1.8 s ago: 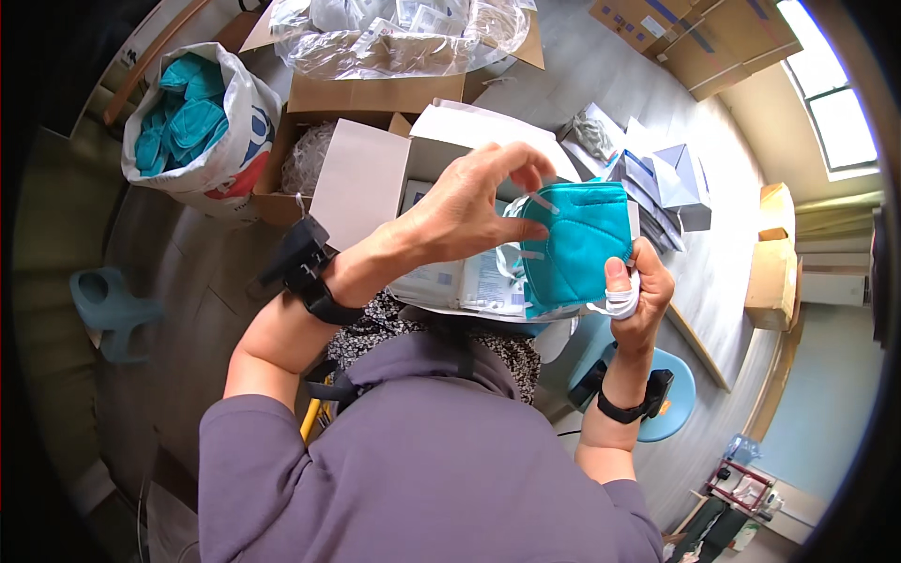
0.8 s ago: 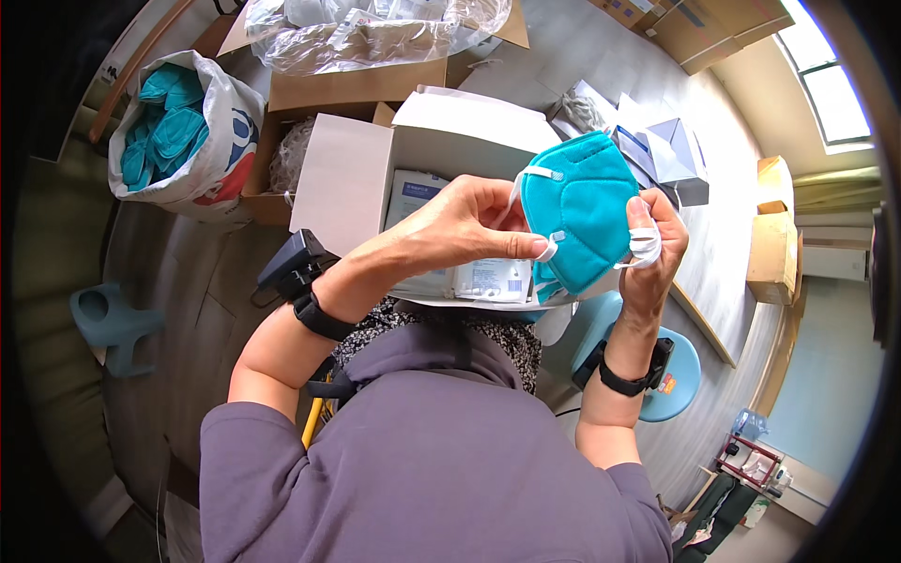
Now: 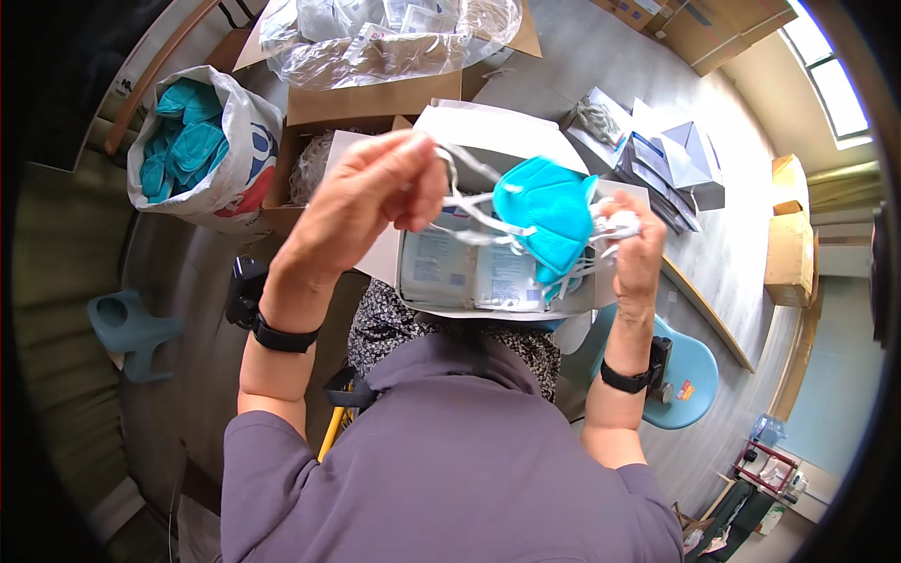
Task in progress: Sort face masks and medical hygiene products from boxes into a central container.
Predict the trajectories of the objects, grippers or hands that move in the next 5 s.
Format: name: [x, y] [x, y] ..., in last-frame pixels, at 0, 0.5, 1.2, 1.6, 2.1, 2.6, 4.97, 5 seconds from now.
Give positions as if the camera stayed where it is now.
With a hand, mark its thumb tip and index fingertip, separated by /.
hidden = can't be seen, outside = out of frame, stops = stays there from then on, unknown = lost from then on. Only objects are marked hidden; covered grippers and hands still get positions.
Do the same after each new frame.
bunch of teal masks with white straps: [549, 222] [542, 205] [523, 224] [581, 238] [541, 221] [511, 236] [519, 198] [519, 198]
teal folded face mask: hidden hidden hidden hidden hidden hidden [410, 204] [381, 197]
left hand: [415, 132]/[409, 196] [542, 210]/[506, 259] [547, 287]/[510, 309] [483, 261]/[469, 271] [503, 199]/[487, 195] [502, 209]/[486, 192] [416, 232]/[402, 188] [389, 228]/[376, 183]
right hand: [627, 195]/[617, 211] [522, 242]/[521, 208] [591, 250]/[575, 236] [662, 239]/[660, 220] [573, 225]/[560, 212] [479, 316]/[447, 281] [590, 221]/[586, 217] [610, 221]/[606, 215]

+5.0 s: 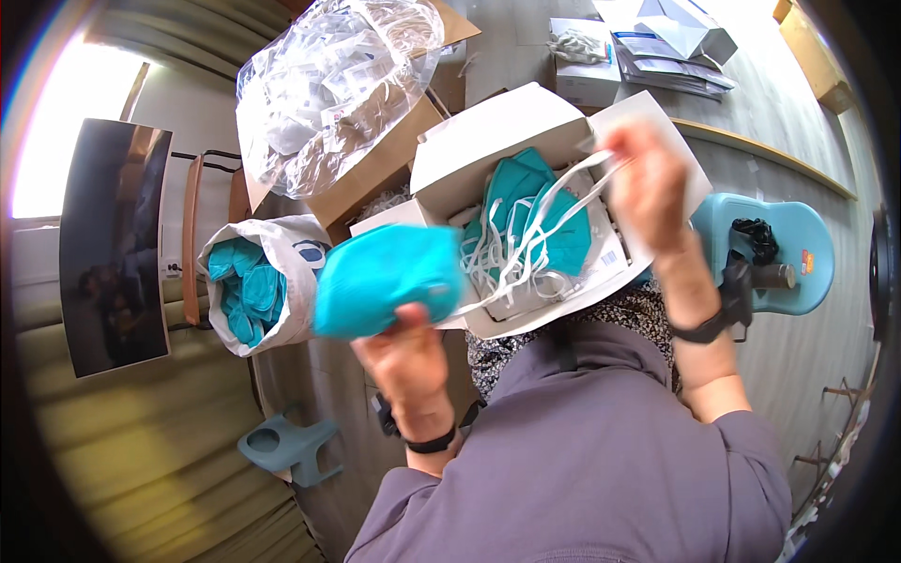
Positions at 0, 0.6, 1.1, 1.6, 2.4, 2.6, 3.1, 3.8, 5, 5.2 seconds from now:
teal folded face mask: [390, 279] [511, 211] [516, 235] [466, 267] [469, 262] [454, 272] [405, 294] [477, 329] [471, 341] [459, 367]
teal folded face mask: hidden hidden hidden hidden hidden hidden hidden [474, 244] [543, 283] [523, 287]
left hand: [412, 297]/[386, 265] [467, 258]/[430, 231] [486, 235]/[477, 241] [417, 271]/[419, 277] [460, 305]/[445, 253] [445, 330]/[427, 270] [369, 334]/[345, 311] [485, 244]/[465, 225] [491, 277]/[495, 265] [467, 283]/[462, 281]
right hand: [616, 158]/[604, 158] [541, 211]/[534, 203] [543, 196]/[553, 177] [587, 168]/[590, 169] [529, 257]/[535, 259] [542, 255]/[543, 260] [562, 223]/[565, 223] [508, 208]/[490, 202] [526, 256]/[521, 252] [574, 157]/[569, 160]

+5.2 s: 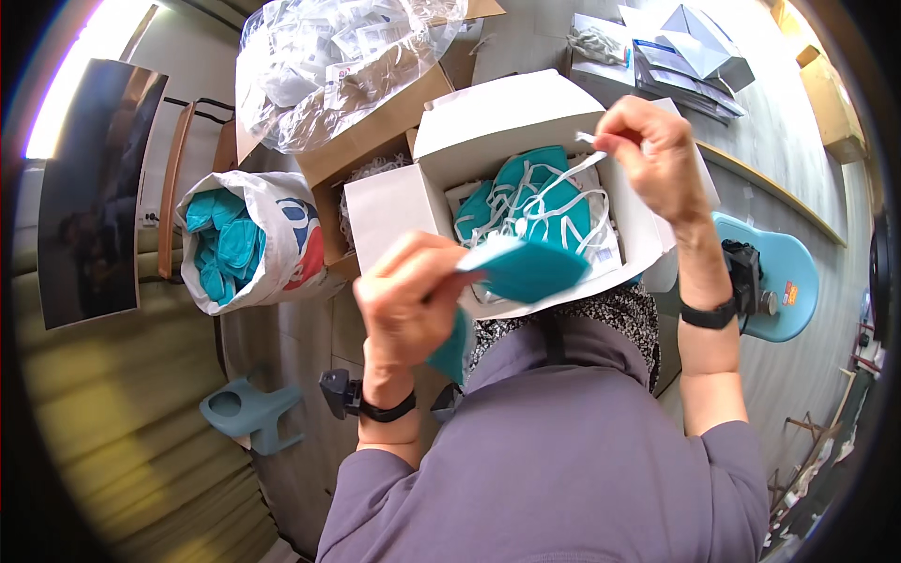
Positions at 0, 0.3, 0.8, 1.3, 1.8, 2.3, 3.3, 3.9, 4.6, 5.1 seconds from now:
teal folded face mask: [450, 345] [458, 314] [476, 335] [453, 362] [454, 372] [352, 313] [441, 339] [495, 333] [488, 340] [489, 324]
teal folded face mask: [528, 267] [442, 167] [448, 173] [542, 316] [535, 328] [251, 330] [503, 295] [560, 288] [554, 300] [549, 279]
teal folded face mask: hidden hidden hidden hidden hidden hidden hidden [551, 161] [527, 186] [465, 162]
left hand: [469, 255]/[466, 252] [434, 200]/[428, 201] [487, 228]/[471, 206] [475, 282]/[509, 272] [498, 291]/[510, 276] [270, 301]/[277, 276] [497, 235]/[498, 200] [536, 213]/[524, 208] [507, 230]/[496, 239] [495, 203]/[483, 190]
right hand: [597, 144]/[592, 146] [538, 186]/[546, 176] [513, 221]/[515, 210] [553, 211]/[527, 188] [519, 264]/[517, 249] [558, 309]/[554, 302] [590, 181]/[579, 171] [561, 179]/[561, 143] [594, 129]/[601, 129] [517, 221]/[520, 202]

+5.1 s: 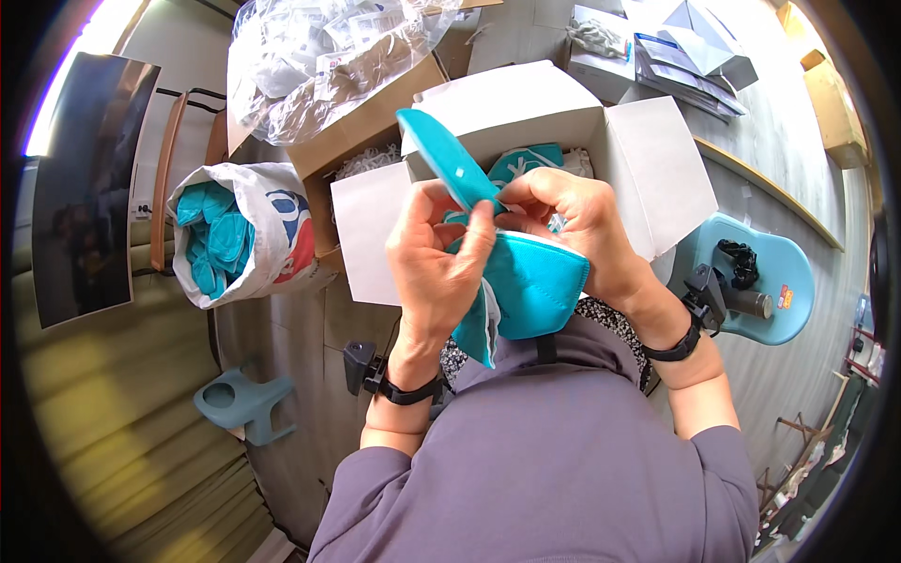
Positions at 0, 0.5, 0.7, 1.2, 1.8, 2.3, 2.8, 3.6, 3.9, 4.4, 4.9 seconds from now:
teal folded face mask: [476, 329] [477, 387] [382, 300] [398, 289] [414, 309] [422, 293] [390, 296] [445, 360] [445, 344] [460, 337] [473, 340]
teal folded face mask: [538, 284] [547, 345] [506, 317] [530, 319] hidden hidden hidden [494, 343] [497, 314] [522, 300] [534, 303]
teal folded face mask: [453, 162] [536, 210] [558, 280] [562, 293] [551, 316] [558, 384] [515, 359] [511, 323] [509, 275] [536, 264] [543, 261]
teal folded face mask: hidden hidden hidden hidden hidden hidden hidden hidden [498, 178] [510, 194] [521, 178]
left hand: [484, 205]/[472, 191] [504, 263]/[502, 250] [476, 275]/[503, 260] [501, 287]/[518, 274] [520, 340]/[549, 333] [548, 349]/[516, 346] [511, 360]/[466, 372] [477, 253]/[465, 276] [476, 232]/[459, 249] [503, 224]/[489, 217] [505, 221]/[483, 235]
right hand: [506, 224]/[510, 205] [571, 164]/[578, 164] [578, 170]/[563, 147] [542, 275]/[547, 265] [527, 277]/[518, 267] [512, 316]/[520, 308] [498, 278]/[544, 274] [565, 154]/[563, 157] [548, 168]/[531, 158] [540, 153]/[528, 139] [546, 187]/[542, 173]

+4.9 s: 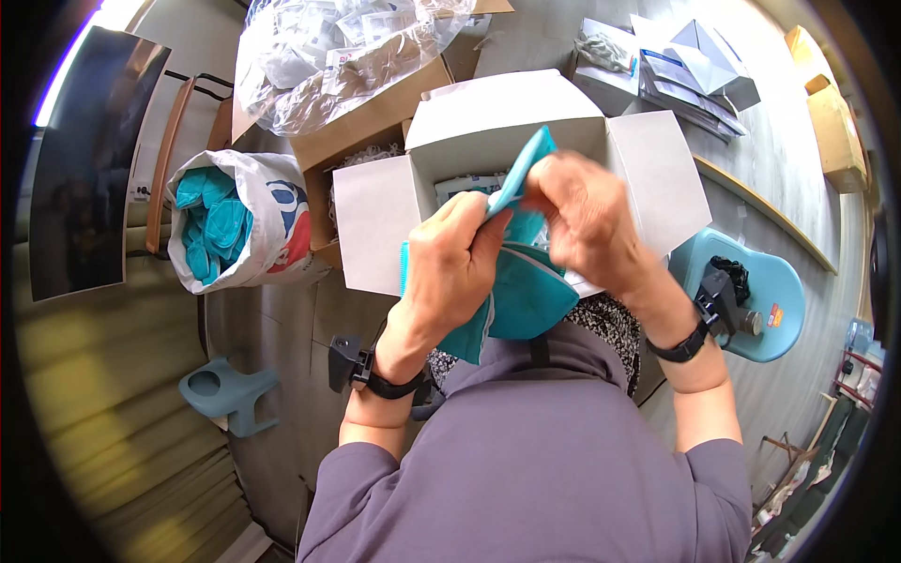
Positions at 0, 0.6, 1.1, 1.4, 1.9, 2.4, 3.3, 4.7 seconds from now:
teal folded face mask: [465, 335] [360, 291] [393, 289] [385, 280] [454, 352] [466, 357] [430, 390] [371, 378]
teal folded face mask: [527, 301] [485, 316] [514, 314] [502, 343] [492, 323] [529, 329] [479, 375] [419, 360]
teal folded face mask: [538, 260] [501, 289] [533, 293] [521, 319] [486, 267] [535, 286] hidden [439, 334]
teal folded face mask: [521, 177] [531, 242] [542, 254] [529, 275] [449, 176] [469, 187] [521, 347] [454, 321]
left hand: [502, 219]/[481, 231] [486, 260]/[478, 244] [518, 267]/[509, 252] [492, 279]/[475, 281] [438, 209]/[424, 188] [488, 243]/[480, 222] [489, 312]/[505, 298] [408, 266]/[388, 256]
right hand: [545, 189]/[541, 174] [545, 184]/[542, 197] [519, 213]/[520, 222] [602, 144]/[599, 162] [521, 216]/[531, 194] [535, 219]/[524, 216] [517, 288]/[509, 278] [499, 199]/[497, 196]

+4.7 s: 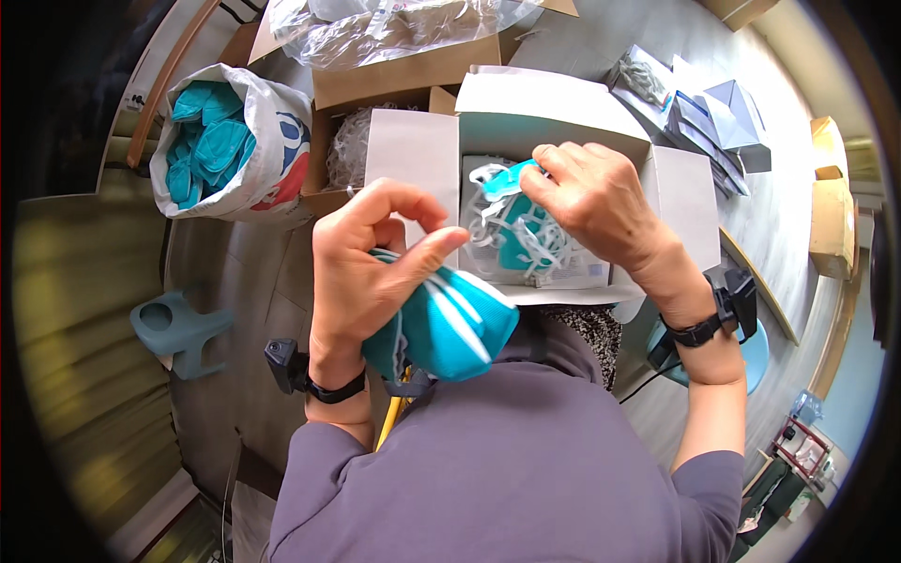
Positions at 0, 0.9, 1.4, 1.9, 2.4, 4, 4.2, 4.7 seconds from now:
teal folded face mask: [386, 349] [490, 341] [505, 341] [493, 342] [491, 338] [478, 345] [463, 341] [491, 346]
teal folded face mask: [445, 338] [546, 330] [564, 326] [546, 321] [550, 319] [533, 329] [509, 325] [542, 327]
teal folded face mask: [473, 312] [568, 294] [587, 294] [558, 280] [564, 278] [551, 301] [516, 284] [554, 286]
teal folded face mask: [493, 303] [595, 291] [613, 295] [587, 280] [591, 271] [562, 280] [544, 283] [581, 279]
teal folded face mask: [510, 180] [544, 179] [572, 178] [531, 143] [512, 147] [552, 201] [501, 146] [503, 151]
left hand: [455, 232]/[435, 216] [561, 209]/[556, 216] [569, 225]/[546, 230] [524, 190]/[511, 162] [537, 204]/[532, 188] [524, 226]/[509, 234] [481, 183]/[481, 183] [520, 194]/[510, 173]
right hand: [548, 190]/[549, 187] [561, 240]/[568, 197] [606, 192]/[609, 189] [584, 211]/[607, 189] [559, 206]/[562, 189] [589, 168]/[591, 172] [609, 165]/[613, 146] [532, 226]/[541, 201]

